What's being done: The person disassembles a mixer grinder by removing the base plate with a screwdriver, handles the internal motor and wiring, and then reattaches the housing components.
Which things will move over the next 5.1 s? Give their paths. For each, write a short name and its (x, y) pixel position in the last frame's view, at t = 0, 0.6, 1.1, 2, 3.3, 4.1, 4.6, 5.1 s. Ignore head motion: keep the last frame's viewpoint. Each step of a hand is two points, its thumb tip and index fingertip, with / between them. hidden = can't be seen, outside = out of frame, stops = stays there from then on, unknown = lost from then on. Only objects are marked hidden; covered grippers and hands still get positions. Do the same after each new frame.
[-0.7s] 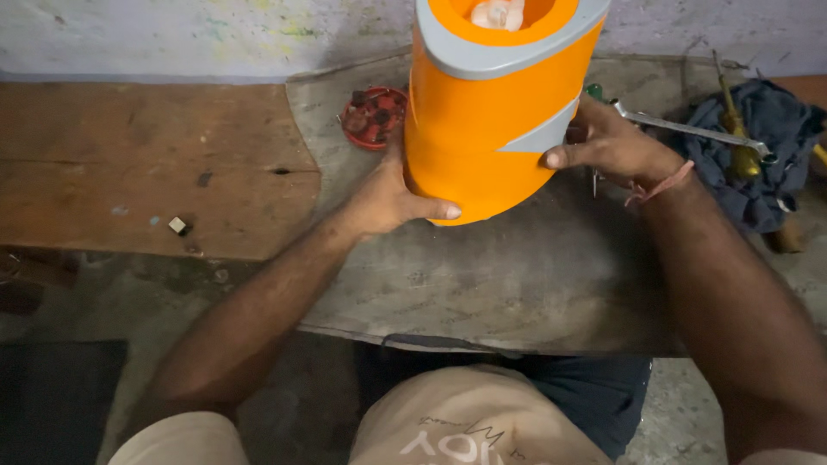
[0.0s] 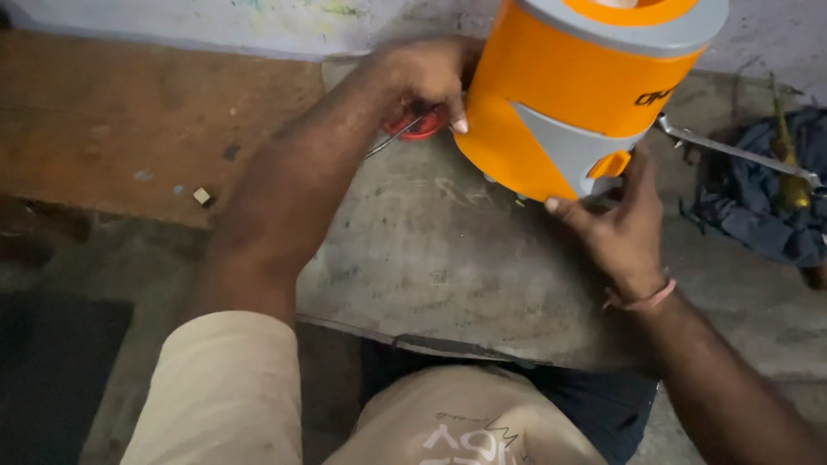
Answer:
orange and grey mixer grinder base: (575, 97) (558, 99) (593, 79) stops
black power cord with plug: (398, 133) (398, 133) (398, 133) (398, 133) (398, 133) (358, 154) (421, 158) (381, 175)
left hand: (462, 125)/(502, 75) (451, 75)/(463, 50) unknown
right hand: (553, 202)/(617, 139) (520, 227)/(613, 148) (558, 228)/(583, 203) (570, 225)/(574, 205) (664, 152)/(695, 143) (496, 280)/(493, 233) (341, 253)/(352, 222) (430, 425)/(414, 411)

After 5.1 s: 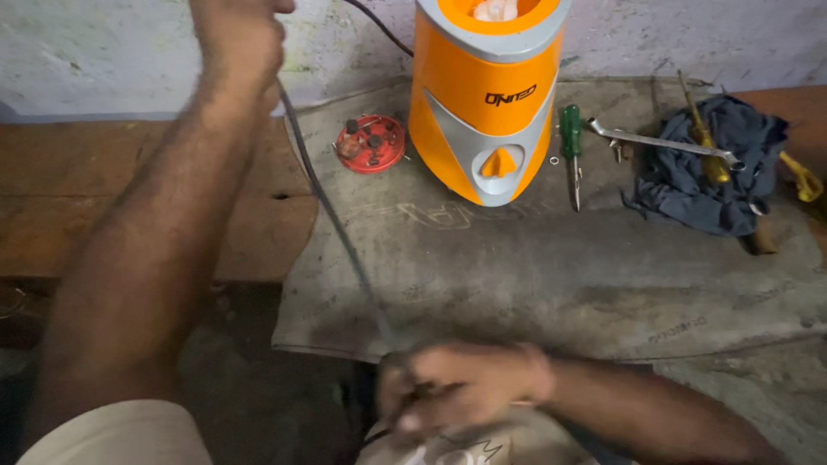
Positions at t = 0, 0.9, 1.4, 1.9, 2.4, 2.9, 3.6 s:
black power cord with plug: (323, 200) (549, 55) (786, 34) (708, 78) (582, 30) (576, 106) (576, 106)
left hand: (268, 17)/outside (327, 11)/(331, 2) unknown
right hand: (405, 430)/(390, 421) (666, 189)/(667, 189) (692, 66)/(714, 68) (715, 62)/(760, 59) (567, 94)/(572, 79) (540, 6)/outside (534, 17)/outside

